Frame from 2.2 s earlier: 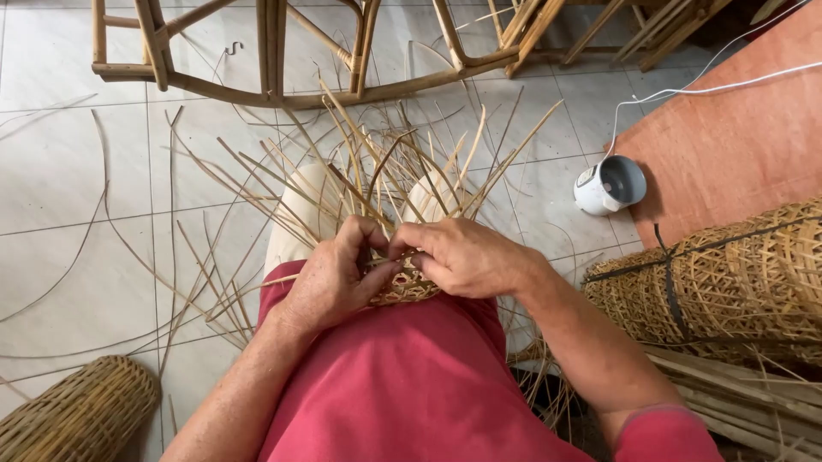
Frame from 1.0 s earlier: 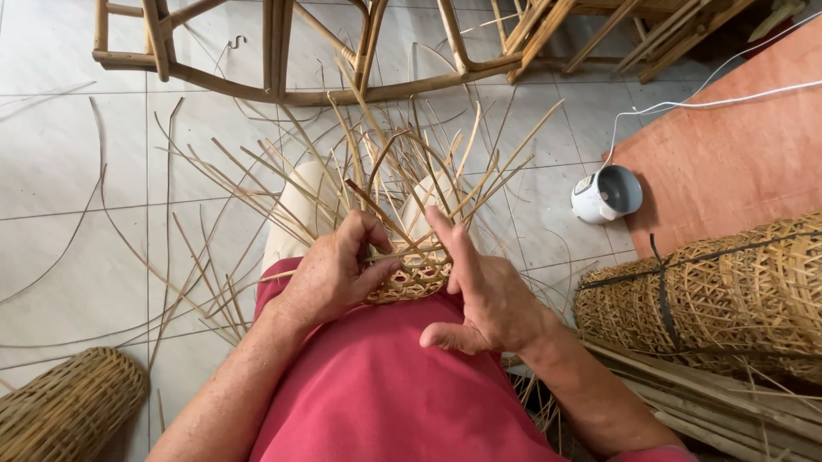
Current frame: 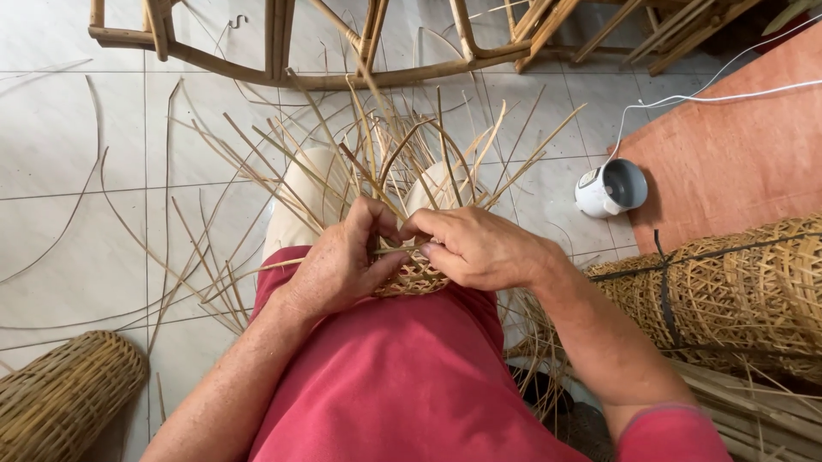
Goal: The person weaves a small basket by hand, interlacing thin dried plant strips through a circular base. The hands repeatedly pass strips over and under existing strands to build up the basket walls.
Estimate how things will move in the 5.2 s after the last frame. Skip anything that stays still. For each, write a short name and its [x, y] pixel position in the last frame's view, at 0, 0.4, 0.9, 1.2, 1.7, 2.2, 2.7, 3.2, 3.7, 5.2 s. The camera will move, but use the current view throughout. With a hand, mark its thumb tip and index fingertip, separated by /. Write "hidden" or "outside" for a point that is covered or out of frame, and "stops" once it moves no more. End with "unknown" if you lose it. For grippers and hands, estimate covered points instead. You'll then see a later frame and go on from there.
left hand: [400, 256]/[390, 222] [398, 259]/[393, 227] [391, 257]/[414, 211] [376, 276]/[374, 264] [398, 237]/[414, 223] [394, 218]/[383, 217] [379, 170]/[378, 186] [310, 312]/[309, 300] [312, 352]/[301, 362] [398, 244]/[400, 251]
right hand: [427, 244]/[406, 241] [419, 245]/[417, 258] [421, 244]/[409, 253] [429, 246]/[420, 253] [419, 239]/[415, 250] [419, 243]/[414, 250] [419, 256]/[424, 267] [416, 254]/[416, 260] [418, 257]/[416, 265] [424, 248]/[415, 252]

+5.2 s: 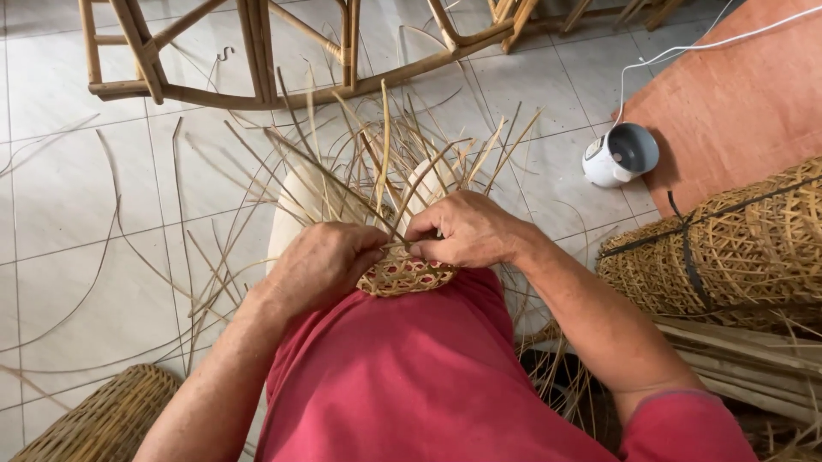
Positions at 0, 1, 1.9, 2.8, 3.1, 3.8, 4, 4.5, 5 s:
left hand: [380, 246]/[385, 253] [379, 241]/[395, 239] [389, 249]/[402, 238] [387, 246]/[397, 222] [395, 249]/[396, 227] [389, 253]/[395, 229] [388, 252]/[396, 232] [395, 246]/[401, 242] [396, 236]/[406, 234]
right hand: [410, 247]/[402, 251] [411, 238]/[402, 238] [394, 230]/[388, 199] [408, 228]/[403, 189] [392, 228]/[385, 192] [396, 208]/[400, 209] [404, 211]/[403, 212] [447, 193]/[441, 181] [420, 256]/[409, 230]

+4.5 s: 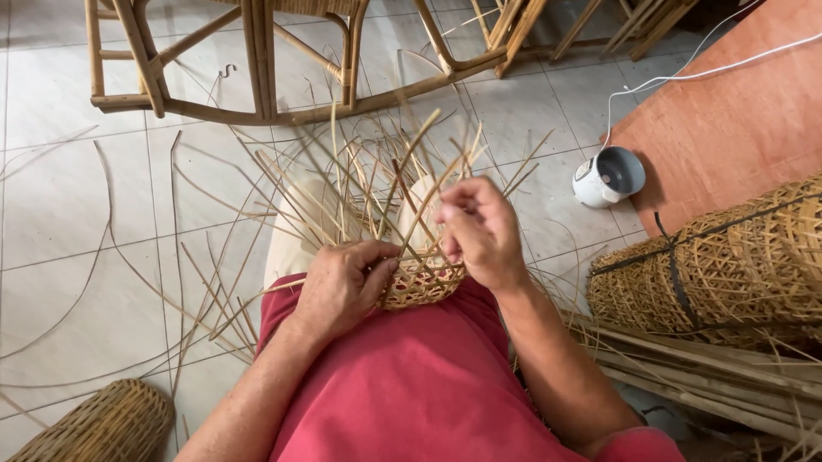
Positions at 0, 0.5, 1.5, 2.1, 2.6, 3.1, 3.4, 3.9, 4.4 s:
left hand: [395, 259]/[402, 256] [397, 249]/[406, 248] [419, 268]/[424, 243] [422, 271]/[426, 244] [425, 272]/[427, 246] [419, 277]/[408, 247] [420, 279]/[410, 250] [420, 275]/[414, 254] [392, 296]/[385, 285]
right hand: [446, 209]/[441, 198] [419, 270]/[410, 244] [532, 227]/[580, 155] [470, 256]/[459, 202] [456, 259]/[419, 230] [427, 256]/[431, 261] [424, 257]/[428, 262] [428, 257]/[426, 263] [419, 242]/[425, 254]

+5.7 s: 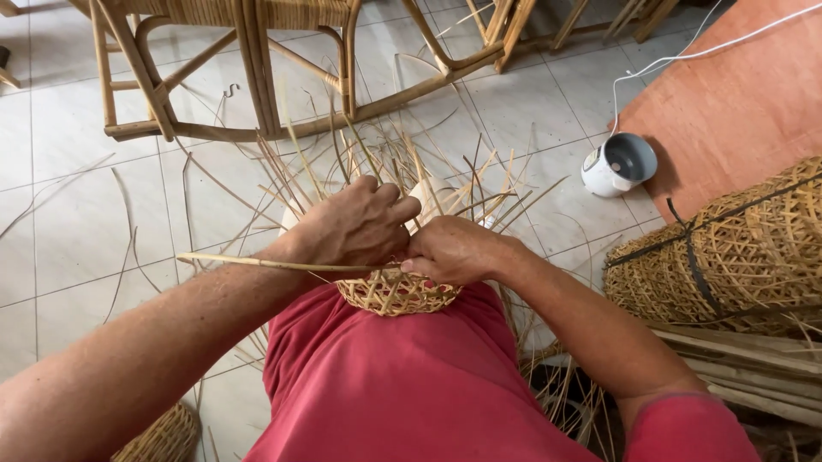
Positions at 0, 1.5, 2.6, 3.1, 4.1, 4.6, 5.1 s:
small unfinished woven basket: [398, 286] [395, 286] [410, 287] [409, 286] [415, 285] [421, 281] [416, 285]
left hand: [395, 249]/[378, 234] [246, 228]/[264, 213] [387, 269]/[380, 275] [387, 267]/[387, 264] [390, 272]/[393, 268] [399, 264]/[395, 258] [399, 270]/[392, 269]
right hand: [408, 269]/[420, 271] [407, 272]/[406, 278] [415, 281]/[420, 274] [412, 275]/[414, 271] [415, 265]/[411, 268] [467, 267]/[457, 253] [437, 286]/[451, 251]

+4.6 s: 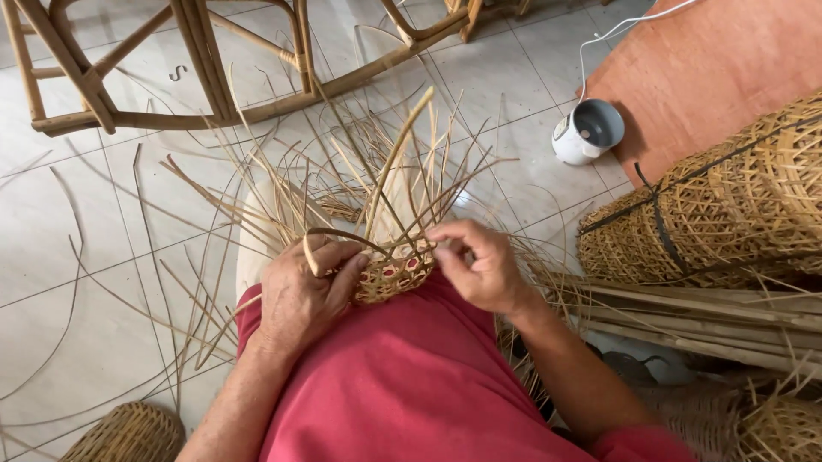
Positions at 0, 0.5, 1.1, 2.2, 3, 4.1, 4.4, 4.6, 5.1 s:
small unfinished woven basket: [392, 269] [387, 274] [393, 268] [386, 270] [372, 279] [377, 275] stops
left hand: [367, 254]/[362, 248] [367, 261]/[360, 259] [361, 268]/[360, 264] [361, 261]/[362, 253] [361, 264]/[361, 257] [363, 261]/[363, 254] [362, 263]/[363, 254] [364, 263]/[365, 255] [360, 273]/[358, 254]
right hand: [439, 250]/[427, 237] [410, 272]/[421, 236] [446, 259]/[456, 242] [431, 266]/[439, 236] [355, 239]/[338, 225] [382, 247]/[376, 220] [386, 244]/[382, 237] [386, 247]/[383, 245] [403, 226]/[396, 202]

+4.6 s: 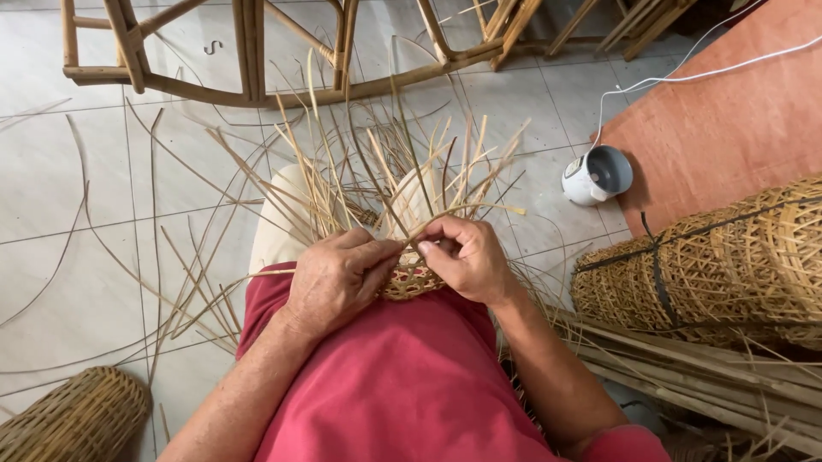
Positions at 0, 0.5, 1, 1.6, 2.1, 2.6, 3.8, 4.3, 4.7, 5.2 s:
small unfinished woven basket: [408, 273] [408, 269] [405, 272] [404, 272] [408, 273] [407, 266] [401, 259] [404, 260] [392, 263] [397, 270]
left hand: [397, 259]/[398, 251] [392, 268]/[393, 250] [399, 268]/[401, 252] [401, 278]/[388, 248] [403, 279]/[392, 246] [400, 270]/[389, 235] [362, 308]/[375, 288] [380, 265]/[378, 241] [367, 227]/[371, 200] [322, 252]/[333, 250]
right hand: [418, 247]/[415, 245] [439, 230]/[437, 206] [432, 274]/[423, 253] [413, 265]/[389, 229] [408, 257]/[419, 265] [400, 240]/[413, 259] [408, 237]/[410, 250] [400, 235]/[418, 249] [397, 241]/[388, 253] [399, 249]/[390, 261]

